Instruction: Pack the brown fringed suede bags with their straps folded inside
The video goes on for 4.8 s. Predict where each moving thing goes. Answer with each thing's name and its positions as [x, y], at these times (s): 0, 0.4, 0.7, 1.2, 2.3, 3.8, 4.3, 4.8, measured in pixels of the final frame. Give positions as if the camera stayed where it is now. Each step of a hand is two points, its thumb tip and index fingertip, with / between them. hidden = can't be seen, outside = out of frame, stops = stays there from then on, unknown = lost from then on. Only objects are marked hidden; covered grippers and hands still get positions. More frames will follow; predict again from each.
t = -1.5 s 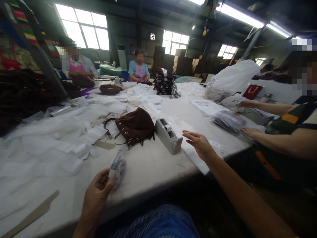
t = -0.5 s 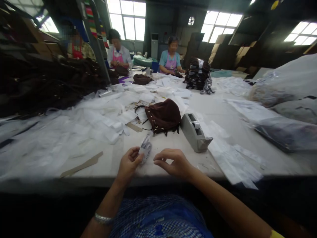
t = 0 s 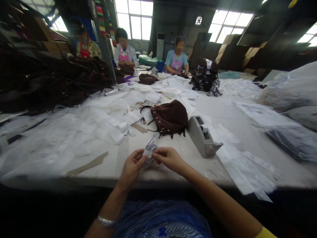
coiled strap wrapped in plastic: [149, 153] [149, 155] [147, 158] [149, 156] [196, 155] stops
brown strap with gold buckle: [142, 110] [142, 110] [142, 110] [142, 110] [143, 112] [134, 134] hidden hidden
translucent plastic sleeve: hidden hidden hidden hidden hidden hidden [47, 122] [58, 117]
left hand: [147, 156]/[146, 150] [149, 157]/[146, 151] [149, 157]/[146, 152] [151, 159]/[148, 154] [147, 117]/[144, 115] [50, 125]/[46, 126] [53, 121]/[49, 121] [61, 114]/[62, 116]
right hand: [153, 155]/[153, 160] [153, 155]/[151, 162] [153, 156]/[150, 160] [155, 157]/[152, 160] [159, 138]/[154, 135] [134, 149]/[130, 146] unknown

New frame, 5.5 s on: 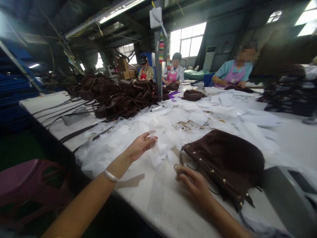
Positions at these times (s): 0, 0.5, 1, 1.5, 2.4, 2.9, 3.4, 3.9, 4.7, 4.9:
brown strap with gold buckle: [179, 167] [175, 179] [161, 217] [155, 213] [147, 211] [142, 224] [146, 217] [143, 213] [146, 210] [146, 211]
translucent plastic sleeve: [155, 147] [145, 181] [150, 190] [136, 233] [121, 218] [125, 211] [128, 217] [122, 212] [128, 212] [129, 211]
left hand: [155, 138]/[155, 133] [152, 179]/[152, 176] [140, 190]/[145, 182] outside/[149, 228] [123, 211]/[125, 205] [128, 205]/[128, 202] [137, 213]/[138, 207] [134, 208]/[132, 201] [142, 205]/[141, 197] [143, 207]/[143, 200]
right hand: [180, 175]/[176, 173] [176, 185]/[171, 181] [162, 226]/[159, 222] [155, 221]/[153, 219] [144, 216]/[142, 216] [141, 228]/[141, 225] [145, 220]/[151, 213] [150, 220]/[148, 216] [154, 219]/[154, 219] [155, 217]/[155, 218]

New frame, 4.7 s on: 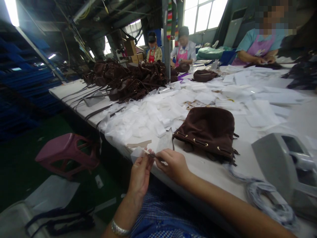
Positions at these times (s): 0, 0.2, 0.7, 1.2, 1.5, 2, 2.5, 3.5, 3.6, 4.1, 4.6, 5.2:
brown fringed suede bag: [207, 131] [207, 131] [207, 131] [207, 131] [207, 131] [207, 131] [207, 131] [207, 131] [207, 131] [209, 131] [203, 128] [200, 128]
brown strap with gold buckle: [152, 155] [152, 155] [154, 154] [153, 153] [154, 153] [152, 154] [151, 153] [150, 145] [151, 144] [156, 145] [156, 145] [154, 147]
translucent plastic sleeve: [139, 154] [140, 153] [140, 154] [141, 154] [142, 154] [143, 155] [143, 153] [143, 145] [145, 145] [147, 146] stops
left hand: [149, 152]/[148, 149] [149, 153]/[149, 150] [150, 152]/[148, 149] [149, 152]/[148, 149] [150, 152]/[150, 150] [153, 156]/[150, 150] [154, 153]/[152, 150] [158, 146]/[157, 145] [161, 147]/[160, 146] [160, 146]/[158, 146] [166, 144]/[164, 145] [171, 153]/[171, 152]
right hand: [156, 159]/[156, 160] [157, 158]/[158, 160] [159, 157]/[159, 158] [159, 157]/[159, 157] [159, 157]/[159, 157] [157, 158]/[155, 156] [160, 154]/[157, 146] [167, 145]/[161, 138] [167, 145]/[160, 138] [173, 139]/[165, 133] [177, 139]/[171, 137] [163, 149]/[161, 146]

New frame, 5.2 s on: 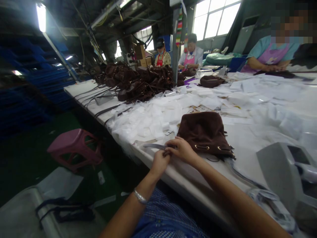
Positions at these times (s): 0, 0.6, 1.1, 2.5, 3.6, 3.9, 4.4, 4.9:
brown strap with gold buckle: [158, 147] [153, 153] [151, 151] [162, 158] [160, 156] [160, 156] [159, 157] [158, 159]
translucent plastic sleeve: [151, 146] [148, 151] [148, 150] [162, 158] [159, 156] [159, 153] [159, 155] [158, 158]
left hand: [173, 154]/[173, 153] [141, 146]/[142, 144] [150, 149]/[150, 145] [158, 158]/[158, 154] [155, 165]/[160, 161] [157, 165]/[161, 161] [158, 166]/[160, 162] [157, 156]/[156, 155]
right hand: [166, 149]/[164, 147] [166, 152]/[165, 152] [167, 150]/[165, 150] [167, 159]/[164, 163] [164, 153]/[160, 150] [164, 155]/[161, 156] [161, 159]/[160, 160] [161, 160]/[158, 157]

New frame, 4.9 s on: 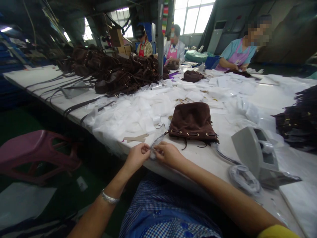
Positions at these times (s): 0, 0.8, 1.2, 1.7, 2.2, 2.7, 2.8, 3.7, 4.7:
brown strap with gold buckle: [153, 153] [155, 151] [156, 152] [159, 150] [159, 147] [157, 142] [159, 140] [181, 147] [167, 145]
translucent plastic sleeve: [153, 152] [155, 151] [156, 152] [159, 150] [159, 147] [157, 142] [159, 140] [183, 146] [168, 144]
left hand: [152, 150]/[150, 149] [158, 153]/[157, 149] [157, 152]/[156, 151] [157, 151]/[159, 146] [158, 149]/[158, 147] [155, 143]/[156, 142] [156, 140]/[157, 139] [178, 150]/[174, 145] [165, 148]/[166, 146]
right hand: [156, 153]/[152, 151] [160, 152]/[156, 151] [159, 150]/[160, 149] [162, 155]/[159, 150] [162, 153]/[158, 149] [164, 149]/[161, 148] [164, 148]/[159, 147] [184, 150]/[181, 158] [169, 141]/[170, 149]

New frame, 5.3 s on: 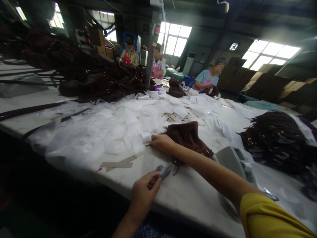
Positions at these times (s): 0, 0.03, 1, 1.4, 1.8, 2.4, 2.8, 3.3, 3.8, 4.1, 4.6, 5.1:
brown strap with gold buckle: [162, 173] [163, 173] [164, 168] [170, 172] [171, 171] [175, 172] [174, 174] [176, 168] [176, 170] [174, 170] [175, 171] [173, 169]
translucent plastic sleeve: [163, 172] [164, 172] [164, 168] [170, 172] [171, 171] [175, 172] [174, 174] [176, 168] [176, 169] [174, 169] [175, 171] [173, 169]
small brown paper strip: [148, 143] [148, 144] [182, 176] [175, 179] [174, 175] [171, 170] [169, 171] [167, 165] [166, 167] [164, 166] stops
left hand: [160, 179]/[161, 175] [160, 179]/[161, 175] [163, 171]/[160, 168] [172, 176]/[164, 171] [174, 177]/[165, 170] [176, 177]/[168, 169] [172, 176]/[168, 168] [175, 176]/[166, 167] [175, 177]/[170, 175] [173, 177]/[168, 174] [174, 176]/[169, 168] [172, 174]/[165, 161]
right hand: [151, 144]/[151, 146] [152, 144]/[152, 146] [184, 181]/[178, 177] [179, 182]/[175, 180] [174, 177]/[170, 176] [179, 177]/[171, 169] [180, 178]/[173, 168] [180, 175]/[176, 166] [179, 175]/[175, 165] [176, 175]/[174, 164] [179, 179]/[176, 165] [182, 176]/[176, 165]

